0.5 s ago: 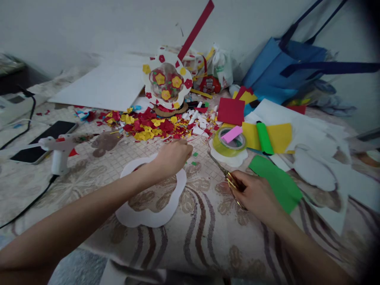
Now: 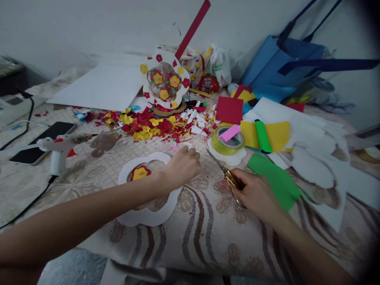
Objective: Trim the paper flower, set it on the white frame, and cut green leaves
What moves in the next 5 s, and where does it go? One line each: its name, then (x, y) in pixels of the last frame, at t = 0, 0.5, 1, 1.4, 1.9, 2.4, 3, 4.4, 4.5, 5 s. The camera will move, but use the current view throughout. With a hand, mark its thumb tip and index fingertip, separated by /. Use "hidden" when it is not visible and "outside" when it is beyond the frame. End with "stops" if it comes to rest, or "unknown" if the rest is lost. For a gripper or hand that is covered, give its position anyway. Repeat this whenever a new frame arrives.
gold-handled scissors: (227, 174) (231, 173) (230, 173) (232, 173) (217, 161) (215, 162) (213, 165) (211, 168) (211, 169) (211, 174)
small green paper piece: (193, 162) (193, 162) (194, 161) (196, 160) (204, 166) (204, 167) (203, 174) (202, 175) (202, 174) (197, 159)
left hand: (194, 166)/(192, 170) (188, 159)/(188, 162) (193, 164)/(191, 167) (191, 158)/(191, 162) (201, 167)/(200, 170) (202, 168)/(201, 170) (199, 177)/(202, 176) (202, 176)/(201, 177) (201, 178)/(200, 178) (198, 159)/(193, 162)
right hand: (223, 180)/(232, 186) (226, 176)/(230, 182) (225, 176)/(230, 182) (224, 176)/(229, 182) (207, 170)/(207, 172) (205, 171)/(206, 173) (204, 175)/(205, 176) (203, 179)/(204, 180) (204, 179)/(205, 181) (209, 177)/(206, 187)

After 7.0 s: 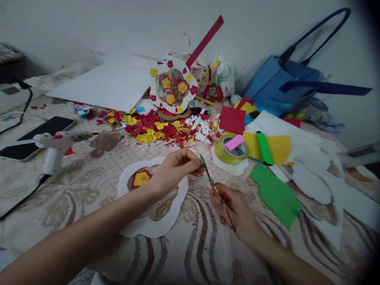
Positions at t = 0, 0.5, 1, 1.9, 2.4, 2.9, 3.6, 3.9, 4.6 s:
gold-handled scissors: (214, 189) (216, 189) (215, 189) (215, 189) (215, 189) (224, 178) (221, 181) (214, 189) (212, 188)
small green paper piece: (202, 161) (203, 163) (202, 163) (201, 162) (201, 162) (210, 177) (206, 170) (200, 162) (199, 161)
left hand: (203, 161)/(198, 164) (205, 163)/(198, 165) (203, 163)/(197, 166) (203, 164)/(197, 166) (203, 164)/(197, 166) (211, 178)/(206, 179) (209, 170)/(202, 174) (203, 164)/(199, 168) (202, 162)/(198, 166)
right hand: (207, 196)/(215, 207) (217, 195)/(214, 206) (215, 196)/(217, 209) (213, 196)/(217, 208) (211, 196)/(216, 208) (209, 187)/(211, 187) (219, 184)/(215, 197) (210, 195)/(213, 205) (207, 195)/(211, 206)

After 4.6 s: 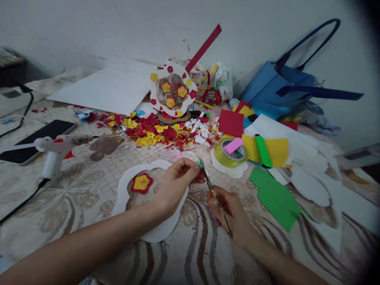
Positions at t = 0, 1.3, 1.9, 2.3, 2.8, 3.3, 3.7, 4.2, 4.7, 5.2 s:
gold-handled scissors: (212, 192) (211, 191) (212, 192) (211, 191) (211, 190) (222, 181) (223, 182) (219, 185) (224, 184) (225, 184)
small green paper piece: (199, 165) (199, 165) (199, 165) (199, 165) (199, 164) (209, 189) (208, 194) (209, 196) (210, 190) (210, 186)
left hand: (202, 166)/(198, 170) (201, 166)/(197, 170) (201, 166)/(197, 170) (201, 166)/(197, 170) (202, 166)/(197, 170) (212, 192)/(208, 194) (205, 191)/(207, 193) (204, 195)/(206, 197) (211, 193)/(209, 194) (212, 189)/(209, 190)
right hand: (207, 198)/(212, 209) (206, 198)/(209, 209) (208, 198)/(211, 209) (207, 198)/(210, 209) (208, 196)/(210, 208) (212, 191)/(213, 193) (212, 191)/(213, 195) (211, 198)/(212, 199) (213, 192)/(213, 195) (213, 191)/(214, 193)

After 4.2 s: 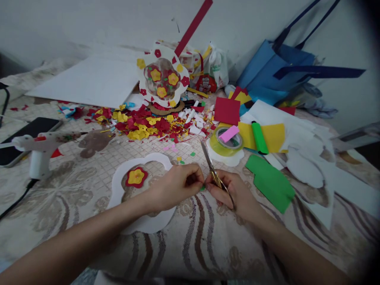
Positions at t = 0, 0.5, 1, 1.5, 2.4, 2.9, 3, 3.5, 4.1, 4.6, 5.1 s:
gold-handled scissors: (214, 174) (219, 172) (219, 172) (212, 180) (209, 181) (209, 181) (209, 181) (211, 183) stops
small green paper piece: (204, 186) (205, 180) (205, 176) (198, 159) (197, 158) stops
left hand: (199, 185)/(201, 187) (206, 182)/(204, 184) (207, 179)/(204, 180) (200, 160)/(195, 163) (198, 158)/(193, 162) (198, 159)/(193, 162) (199, 159)/(193, 162) (199, 161)/(192, 162) stops
right hand: (206, 187)/(207, 188) (207, 182)/(208, 185) (208, 180)/(209, 183) (211, 185)/(211, 196) (206, 189)/(210, 199) (206, 189)/(210, 199) (206, 189)/(210, 199) (212, 188)/(212, 201) (212, 190)/(216, 203) stops

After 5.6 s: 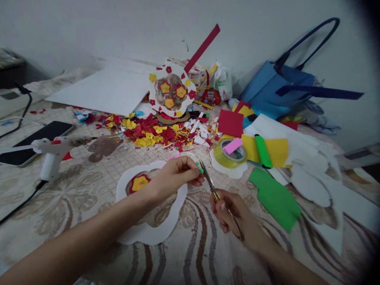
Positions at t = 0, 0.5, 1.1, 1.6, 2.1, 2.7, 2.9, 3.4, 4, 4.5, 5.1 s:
right hand: (215, 201)/(217, 214) (212, 201)/(213, 212) (207, 201)/(210, 212) (206, 201)/(212, 212) (212, 201)/(213, 213) (213, 201)/(215, 213) (213, 200)/(215, 213) (213, 199)/(216, 214) (213, 199)/(218, 215) (215, 198)/(219, 215) (216, 200)/(220, 215)

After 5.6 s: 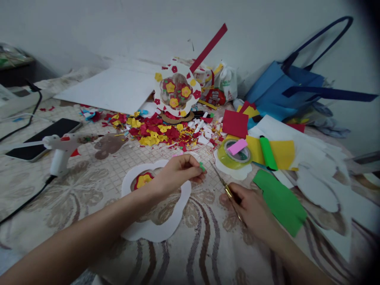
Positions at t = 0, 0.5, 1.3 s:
gold-handled scissors: (228, 191) (225, 184) (214, 180)
small green paper piece: (202, 168) (195, 163) (163, 156)
left hand: (205, 170)/(200, 171) (193, 164)/(190, 165) (160, 155)/(161, 160)
right hand: (219, 194)/(231, 204) (233, 188)/(231, 180) (163, 158)/(168, 163)

